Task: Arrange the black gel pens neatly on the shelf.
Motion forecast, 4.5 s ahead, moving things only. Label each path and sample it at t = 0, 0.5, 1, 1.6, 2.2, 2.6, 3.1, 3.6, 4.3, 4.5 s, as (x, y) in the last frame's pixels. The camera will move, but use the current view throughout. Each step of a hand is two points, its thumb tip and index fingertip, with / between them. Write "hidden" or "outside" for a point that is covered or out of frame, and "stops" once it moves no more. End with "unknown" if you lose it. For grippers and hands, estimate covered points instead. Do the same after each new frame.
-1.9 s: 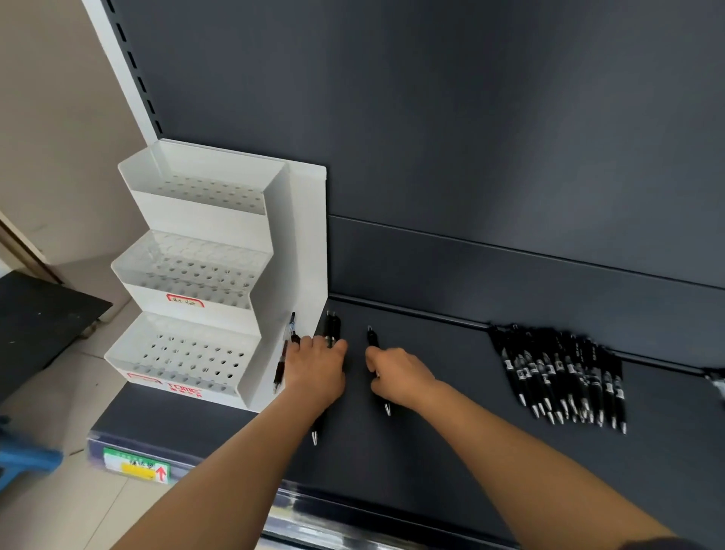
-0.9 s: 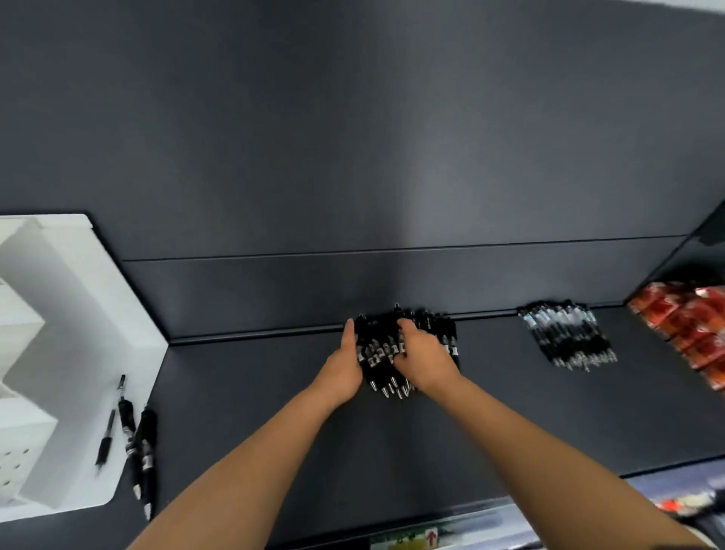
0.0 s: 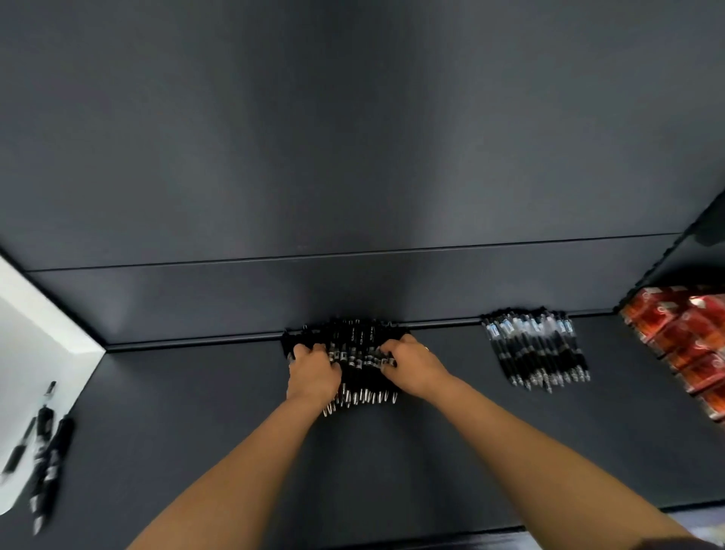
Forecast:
black gel pen: (52, 474) (52, 474) (52, 474) (76, 460) (146, 412) (220, 380) (320, 357) hidden hidden hidden
black gel pen: (41, 454) (41, 454) (41, 454) (34, 458) (106, 422) (150, 400) (244, 378) (308, 352) (346, 346) hidden
clear-barrel gel pen: (29, 431) (29, 431) (29, 431) (34, 420) (94, 403) (175, 375) (266, 358) (321, 338) (395, 338) (412, 345)
left hand: (333, 362)/(324, 357) (328, 363)/(323, 343) (162, 384)/(165, 380) (22, 450)/(47, 432) (75, 434)/(103, 390) (169, 384)/(167, 379) (263, 360)/(263, 365) (324, 341)/(325, 342) (347, 334)/(352, 306) (364, 333)/(372, 329)
right hand: (381, 366)/(381, 348) (373, 358)/(368, 340) (206, 375)/(212, 363) (50, 473)/(71, 469) (139, 422)/(138, 402) (209, 393)/(221, 367) (322, 357)/(325, 346) (345, 332)/(347, 348) (395, 327)/(397, 334) (413, 332)/(413, 339)

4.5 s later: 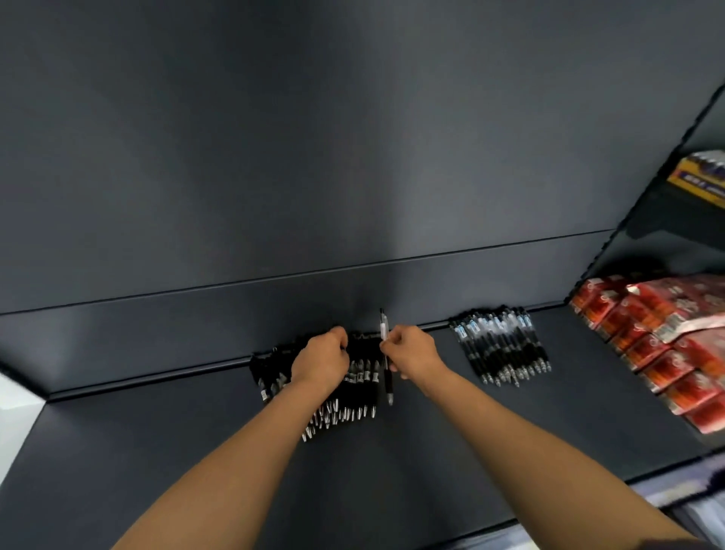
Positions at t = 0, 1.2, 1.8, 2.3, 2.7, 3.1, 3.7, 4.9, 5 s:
pile of black gel pens: (323, 382) (323, 382) (323, 382) (323, 382) (323, 382) (323, 382) (323, 382) (224, 398) (221, 399)
pile of clear-barrel gel pens: (501, 345) (491, 348) (497, 346) (512, 342) (519, 343) (517, 343) (527, 339) stops
clear-barrel gel pen: (386, 356) (508, 338) hidden hidden hidden hidden hidden hidden hidden
left hand: (338, 349)/(345, 344) (455, 349)/(453, 344) (477, 356)/(465, 332) (521, 359)/(493, 332) (522, 358)/(500, 333) (519, 361)/(497, 337) (443, 340)/(442, 340) (209, 394)/(195, 366) (206, 394)/(186, 368)
right hand: (386, 343)/(387, 351) (515, 332)/(513, 322) (523, 324)/(525, 313) (547, 340)/(539, 323) (559, 342)/(549, 318) (557, 341)/(545, 332) (458, 325)/(452, 320) (226, 387)/(269, 351) (220, 392)/(262, 356)

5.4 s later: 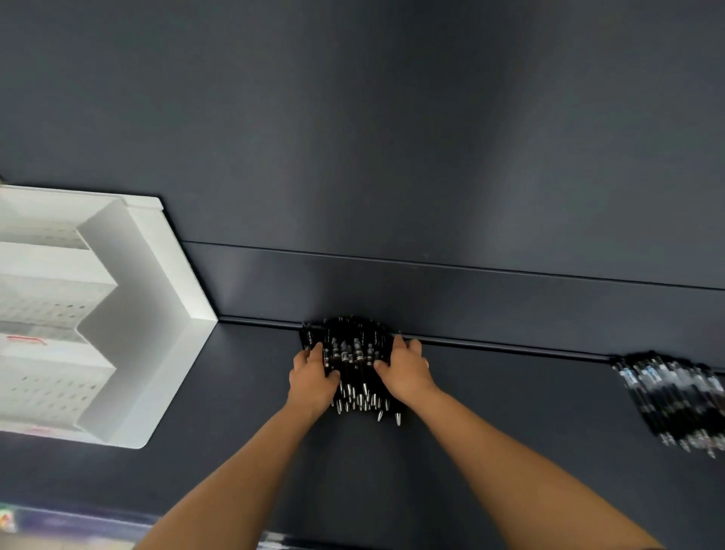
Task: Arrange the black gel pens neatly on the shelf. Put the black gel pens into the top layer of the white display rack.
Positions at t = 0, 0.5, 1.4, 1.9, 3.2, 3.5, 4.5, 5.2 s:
black gel pen: hidden hidden (334, 346) (316, 325) outside outside outside outside
black gel pen: hidden hidden (366, 330) (351, 322) outside outside outside outside
left hand: (335, 370)/(316, 342) (325, 403)/(316, 378) (332, 351)/(331, 349) (304, 336)/(303, 321) outside outside outside (200, 276)/(204, 270)
right hand: (375, 360)/(396, 338) (389, 379)/(393, 358) (362, 342)/(370, 337) (340, 316)/(351, 320) outside outside outside (244, 278)/(255, 268)

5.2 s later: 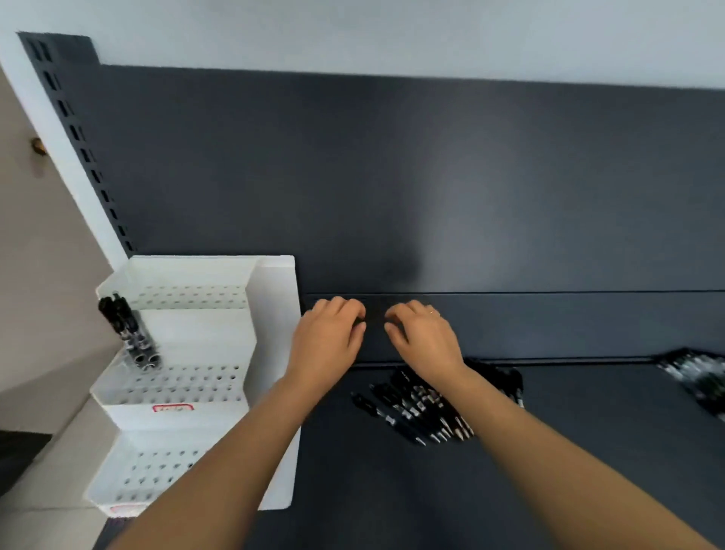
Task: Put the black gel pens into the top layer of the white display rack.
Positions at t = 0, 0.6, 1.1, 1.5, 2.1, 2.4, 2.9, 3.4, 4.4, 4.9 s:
black gel pen: (385, 417) (398, 420) (359, 428) (371, 375) (212, 302) (132, 313) (146, 328) stops
black gel pen: hidden (411, 416) (404, 408) (403, 356) (273, 308) (190, 300) (176, 304) (167, 308) (167, 322) (167, 328)
left hand: (362, 322)/(360, 316) (391, 411)/(386, 400) (365, 406)/(361, 393) (371, 366)/(368, 341) (220, 296)/(220, 281) (133, 291)/(126, 284) (147, 308)/(151, 282) (135, 286)/(141, 278) (177, 265)/(187, 260) (371, 323)/(373, 316)
right hand: (388, 320)/(387, 311) (408, 394)/(400, 390) (389, 387)/(393, 382) (397, 345)/(403, 351) (282, 273)/(284, 283) (193, 273)/(195, 279) (155, 272)/(164, 278) (146, 272)/(162, 280) (197, 266)/(202, 270) (396, 330)/(392, 326)

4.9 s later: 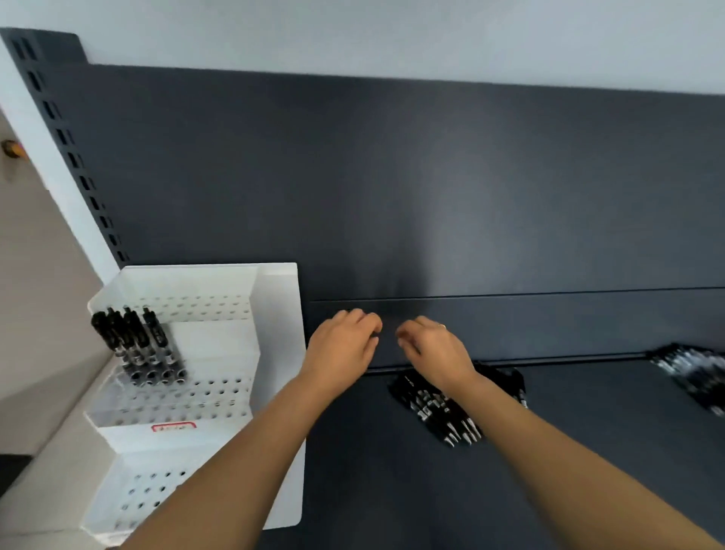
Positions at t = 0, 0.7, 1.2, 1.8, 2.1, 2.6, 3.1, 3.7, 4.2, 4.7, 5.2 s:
black gel pen: hidden (407, 425) (385, 390) (355, 343) (296, 319) (170, 320) (177, 334) (183, 346) (183, 343) stops
black gel pen: hidden (427, 410) (410, 392) (387, 366) (327, 345) (215, 316) (202, 328) (202, 343) (198, 341) stops
left hand: (378, 330)/(379, 322) (413, 408)/(405, 400) (376, 399)/(375, 377) (368, 342)/(365, 319) (311, 314)/(305, 285) (166, 295)/(165, 276) (171, 304)/(170, 277) (168, 300)/(176, 296) (245, 271)/(250, 271) (402, 323)/(400, 320) (423, 398)/(414, 379)
right hand: (401, 336)/(396, 331) (424, 386)/(417, 382) (397, 390)/(399, 376) (384, 327)/(383, 326) (332, 300)/(325, 301) (218, 276)/(208, 270) (191, 292)/(187, 280) (181, 298)/(190, 298) (272, 279)/(274, 275) (420, 340)/(415, 335) (444, 371)/(435, 368)

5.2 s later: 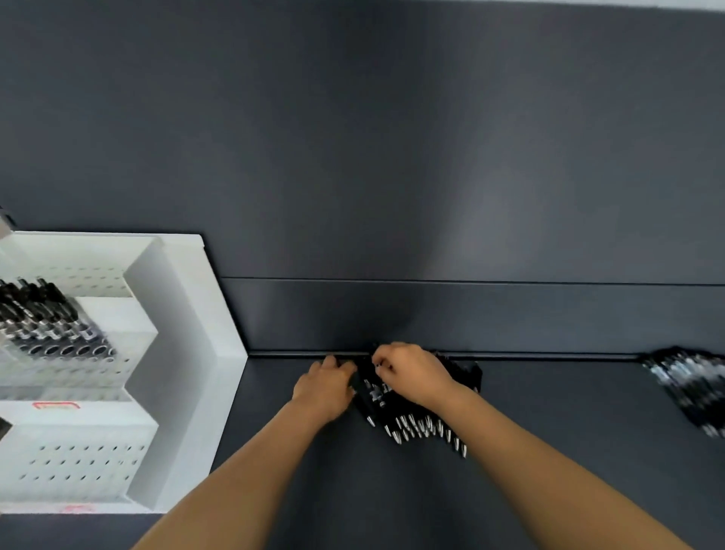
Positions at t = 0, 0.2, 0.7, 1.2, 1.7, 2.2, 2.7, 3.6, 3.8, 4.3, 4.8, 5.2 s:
black gel pen: (357, 399) (338, 400) (293, 409) (295, 383) (269, 317) (93, 296) (65, 293) (87, 321) stops
black gel pen: hidden (379, 396) (356, 387) (335, 379) (311, 326) (156, 302) (101, 296) (108, 320) stops
left hand: (356, 388)/(354, 367) (350, 385)/(339, 380) (299, 388)/(301, 366) (293, 387)/(303, 364) (267, 316)/(273, 306) (87, 273)/(87, 210) (55, 261)/(41, 219) (46, 263)/(73, 262) (29, 248)/(60, 249) (218, 269)/(219, 269) (348, 355)/(351, 346) (356, 390)/(346, 385)
right hand: (378, 363)/(373, 357) (373, 363)/(368, 357) (360, 371)/(357, 353) (344, 378)/(338, 358) (307, 281)/(305, 294) (160, 234)/(158, 254) (82, 235)/(94, 255) (65, 265)/(97, 265) (67, 271)/(94, 272) (265, 281)/(271, 277) (376, 356)/(372, 347) (371, 368)/(372, 362)

